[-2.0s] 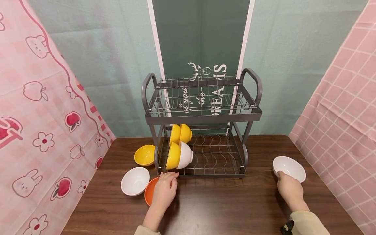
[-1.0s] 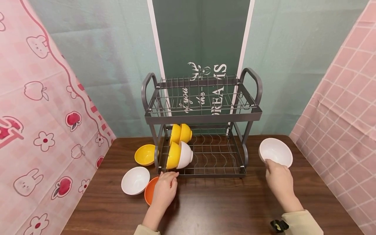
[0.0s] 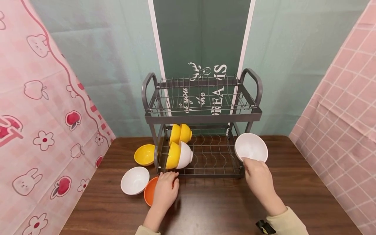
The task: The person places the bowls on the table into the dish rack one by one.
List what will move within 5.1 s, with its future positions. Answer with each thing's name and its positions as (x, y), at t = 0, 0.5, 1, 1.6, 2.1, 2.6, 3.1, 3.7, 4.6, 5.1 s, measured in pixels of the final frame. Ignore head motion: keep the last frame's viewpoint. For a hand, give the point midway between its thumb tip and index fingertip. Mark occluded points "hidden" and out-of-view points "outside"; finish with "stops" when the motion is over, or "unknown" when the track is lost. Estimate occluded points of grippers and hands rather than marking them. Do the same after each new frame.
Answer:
white bowl: (251, 148) (236, 150) (221, 156) (207, 162) (205, 165) (201, 165) (201, 166) (202, 164) (206, 158) (208, 144)
left hand: (181, 178) (184, 176) (194, 175) (196, 169) (195, 170) (192, 170) (192, 171) (193, 169) (198, 164) (202, 176)
right hand: (250, 165) (235, 167) (221, 173) (208, 180) (207, 183) (204, 180) (212, 173) (212, 170) (214, 162) (214, 147)

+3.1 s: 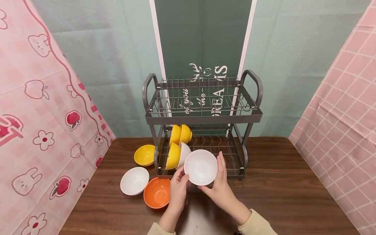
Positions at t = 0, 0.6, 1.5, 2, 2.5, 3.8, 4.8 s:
white bowl: (201, 167) (202, 165) (206, 159) (208, 145) (203, 148) (193, 154) (193, 154)
left hand: (192, 171) (193, 169) (198, 165) (202, 177) (201, 178) (199, 180) (199, 180)
right hand: (212, 174) (212, 171) (214, 163) (215, 148) (208, 150) (193, 154) (192, 155)

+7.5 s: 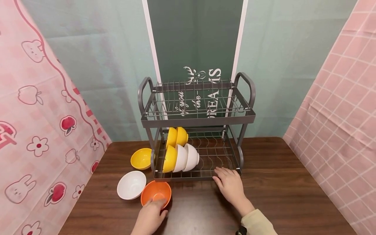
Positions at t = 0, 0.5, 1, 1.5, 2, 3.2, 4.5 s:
orange bowl: (156, 195) (156, 195) (160, 197) (167, 196) (179, 189) (200, 185) (210, 163)
left hand: (169, 210) (168, 214) (169, 219) (175, 220) (186, 214) (209, 209) (183, 183)
right hand: (218, 176) (218, 176) (218, 175) (218, 175) (208, 182) (207, 186) (214, 162)

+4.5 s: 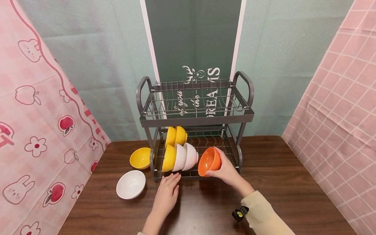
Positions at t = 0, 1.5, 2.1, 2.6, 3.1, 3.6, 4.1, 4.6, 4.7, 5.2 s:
orange bowl: (209, 162) (200, 154) stops
left hand: (183, 183) (182, 182) (182, 182) (182, 182) (182, 182) (182, 182) (182, 182) (183, 184) (183, 185) (159, 185)
right hand: (213, 161) (200, 155) (198, 156) (198, 156) (198, 156) (199, 155) (203, 157) (210, 166) (212, 168) (213, 178)

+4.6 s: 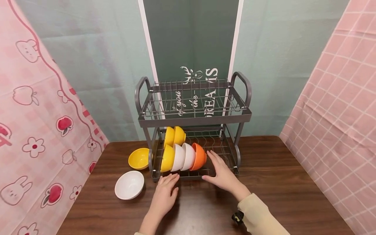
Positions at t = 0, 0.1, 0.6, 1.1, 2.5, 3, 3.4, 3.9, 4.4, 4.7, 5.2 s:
white bowl: (129, 185) (129, 185) (129, 185) (130, 183) (129, 179) (140, 171) (165, 168) (183, 170) (185, 172) (186, 173) (194, 164)
left hand: (181, 184) (181, 185) (157, 185) (140, 193) (138, 192) (150, 187) (175, 187) (194, 189) (197, 193) (198, 192) (201, 183)
right hand: (209, 166) (210, 168) (211, 177) (211, 181) (212, 181) (210, 176) (199, 173) (193, 175) (191, 177) (192, 177) (200, 170)

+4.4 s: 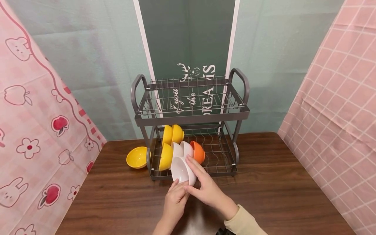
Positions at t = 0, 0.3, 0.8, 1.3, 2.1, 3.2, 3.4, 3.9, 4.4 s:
white bowl: (183, 171) (184, 172) (192, 163) (213, 151) (212, 153) (207, 152) stops
left hand: (195, 191) (197, 191) (199, 182) (190, 183) stops
right hand: (189, 176) (190, 176) (198, 169) (217, 155) (213, 154) (208, 155) stops

